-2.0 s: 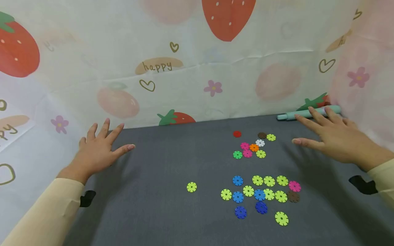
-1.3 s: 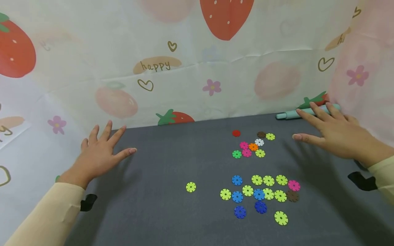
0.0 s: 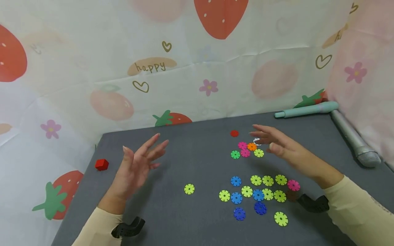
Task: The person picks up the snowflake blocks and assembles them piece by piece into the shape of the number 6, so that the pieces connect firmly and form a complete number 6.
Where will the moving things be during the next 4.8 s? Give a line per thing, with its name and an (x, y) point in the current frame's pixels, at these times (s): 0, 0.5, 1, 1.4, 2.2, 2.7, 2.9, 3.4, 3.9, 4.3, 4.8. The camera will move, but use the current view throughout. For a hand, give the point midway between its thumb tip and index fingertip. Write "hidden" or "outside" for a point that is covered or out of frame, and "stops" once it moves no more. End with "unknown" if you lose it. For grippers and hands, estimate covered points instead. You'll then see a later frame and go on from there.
yellow-green snowflake block: (189, 189) (189, 189) (189, 188) (187, 186) (200, 183) (211, 186) (214, 187) (215, 192) (217, 194) (212, 191) (204, 183)
yellow-green snowflake block: (224, 195) (224, 195) (224, 195) (226, 195) (228, 179) (225, 183) (225, 185) (224, 188) (223, 192) (219, 187) (210, 178)
left hand: (148, 139) (176, 155) (191, 182) (188, 183) (199, 181) (209, 185) (212, 187) (214, 189) (215, 192) (212, 189) (203, 179)
right hand: (253, 135) (223, 168) (220, 191) (223, 191) (226, 179) (224, 181) (224, 181) (223, 184) (222, 187) (224, 181) (238, 159)

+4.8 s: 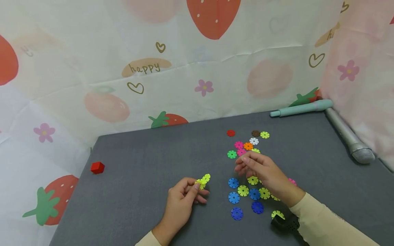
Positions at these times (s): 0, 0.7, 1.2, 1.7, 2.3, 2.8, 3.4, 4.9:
yellow-green snowflake block: (201, 184) (200, 183) (202, 184) (202, 184) (205, 187) (208, 190) (209, 193) (198, 185)
yellow-green snowflake block: (206, 178) (206, 177) (207, 179) (209, 180) (211, 183) (214, 186) (215, 191) (198, 178)
light blue snowflake block: (233, 183) (233, 183) (235, 183) (237, 179) (233, 176) (227, 181) (223, 186) (198, 171)
left hand: (200, 180) (199, 180) (200, 181) (201, 181) (203, 184) (205, 186) (207, 189) (197, 176)
right hand: (234, 159) (228, 173) (228, 179) (229, 178) (229, 176) (226, 180) (223, 184) (226, 188)

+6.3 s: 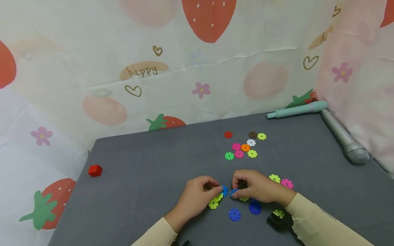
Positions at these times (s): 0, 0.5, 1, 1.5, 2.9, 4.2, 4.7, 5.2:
yellow-green snowflake block: (214, 204) (212, 199) (214, 193) (216, 191) (209, 183) (203, 188) (208, 196) (212, 200)
yellow-green snowflake block: (219, 197) (214, 193) (216, 189) hidden (203, 179) hidden hidden hidden
light blue snowflake block: (223, 191) (219, 185) (218, 183) (218, 183) (198, 172) (197, 177) (205, 184) (210, 189)
light blue snowflake block: (234, 193) (232, 184) (229, 176) (225, 178) (197, 166) (202, 171) (212, 179) (218, 185)
yellow-green snowflake block: hidden hidden hidden hidden (250, 182) (246, 178) (239, 175) (231, 178)
left hand: (217, 183) (214, 181) (212, 181) (214, 183) (194, 167) (202, 168) (211, 177) (217, 182)
right hand: (229, 188) (227, 179) (227, 174) (226, 176) (237, 165) (240, 176) (235, 175) (228, 177)

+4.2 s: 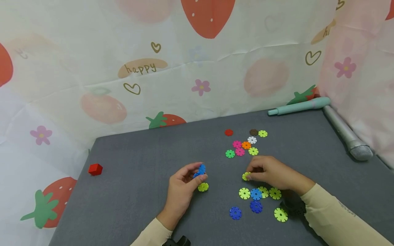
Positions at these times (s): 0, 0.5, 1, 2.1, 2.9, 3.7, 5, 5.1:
yellow-green snowflake block: (203, 187) (208, 194) (212, 198) (219, 190) (219, 182) (222, 184) (229, 185) (231, 187)
yellow-green snowflake block: hidden hidden hidden (215, 188) (214, 181) (215, 183) (222, 185) (223, 187)
light blue snowflake block: (198, 176) (206, 183) (211, 187) (207, 181) (209, 178) (210, 181) (215, 184) (216, 185)
light blue snowflake block: (202, 169) (212, 178) (219, 184) (210, 177) (204, 175) (206, 176) (211, 183) (213, 185)
yellow-green snowflake block: (247, 176) (240, 173) (231, 176) (210, 168) (201, 168) (203, 169) (209, 175) (210, 176)
yellow-green snowflake block: (244, 193) (244, 193) (244, 193) (244, 193) (244, 193) (246, 193) (240, 178) (235, 174)
left hand: (202, 167) (212, 175) (217, 180) (209, 172) (204, 170) (205, 170) (206, 172) (207, 173)
right hand: (241, 174) (235, 173) (229, 176) (229, 168) (232, 172) (237, 189) (235, 176) (233, 174)

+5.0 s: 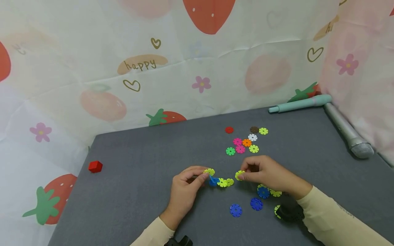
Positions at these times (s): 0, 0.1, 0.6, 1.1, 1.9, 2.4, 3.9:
yellow-green snowflake block: (229, 182) (231, 184) (234, 188) (235, 188) (234, 189) hidden (229, 178)
yellow-green snowflake block: (222, 182) (223, 184) (227, 188) (228, 188) (228, 190) (229, 189) (221, 179)
light blue snowflake block: (215, 181) (217, 182) (220, 185) (222, 186) (221, 188) (223, 187) (214, 179)
light blue snowflake block: (212, 180) (213, 183) (217, 185) (218, 186) (217, 188) (219, 187) (209, 177)
yellow-green snowflake block: (209, 172) (211, 174) (215, 176) (218, 179) (219, 183) (218, 179) (201, 172)
yellow-green snowflake block: (240, 176) (235, 172) (228, 172) (225, 175) (226, 179) (225, 176) (200, 166)
left hand: (207, 170) (207, 171) (211, 173) (213, 177) (215, 179) (214, 177) (200, 165)
right hand: (235, 174) (234, 172) (229, 170) (227, 173) (225, 178) (224, 175) (261, 150)

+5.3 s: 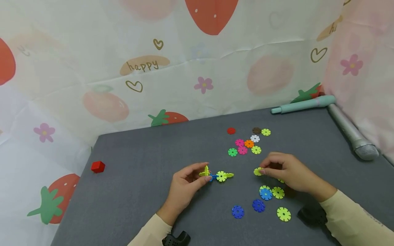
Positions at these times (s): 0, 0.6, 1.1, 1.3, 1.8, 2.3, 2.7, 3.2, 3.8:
yellow-green snowflake block: (229, 176) (229, 179) (230, 180) (231, 179) (231, 180) (231, 181) (233, 182) (234, 184) (230, 177)
yellow-green snowflake block: (221, 176) (221, 180) (222, 180) (223, 181) (224, 181) (225, 182) (228, 183) (228, 185) (222, 178)
light blue snowflake block: (214, 176) (215, 180) (217, 180) (217, 180) (218, 180) (218, 181) (221, 183) (221, 186) (215, 177)
light blue snowflake block: (210, 178) (212, 182) hidden hidden hidden hidden hidden (216, 187) (210, 179)
yellow-green snowflake block: (204, 174) (205, 175) (207, 176) (208, 177) (208, 177) (208, 178) (211, 179) (211, 179) (202, 173)
yellow-green snowflake block: (207, 170) (208, 172) (211, 173) (212, 175) (213, 175) (213, 176) (213, 177) (214, 178) (203, 170)
yellow-green snowflake block: (259, 172) (235, 170) (222, 171) (219, 171) (216, 172) (216, 172) (215, 174) (215, 174) (203, 166)
left hand: (206, 168) (208, 170) (211, 171) (211, 172) (212, 172) (213, 173) (213, 174) (214, 174) (204, 166)
right hand: (254, 169) (235, 168) (222, 169) (220, 170) (218, 171) (217, 172) (216, 172) (216, 172) (220, 163)

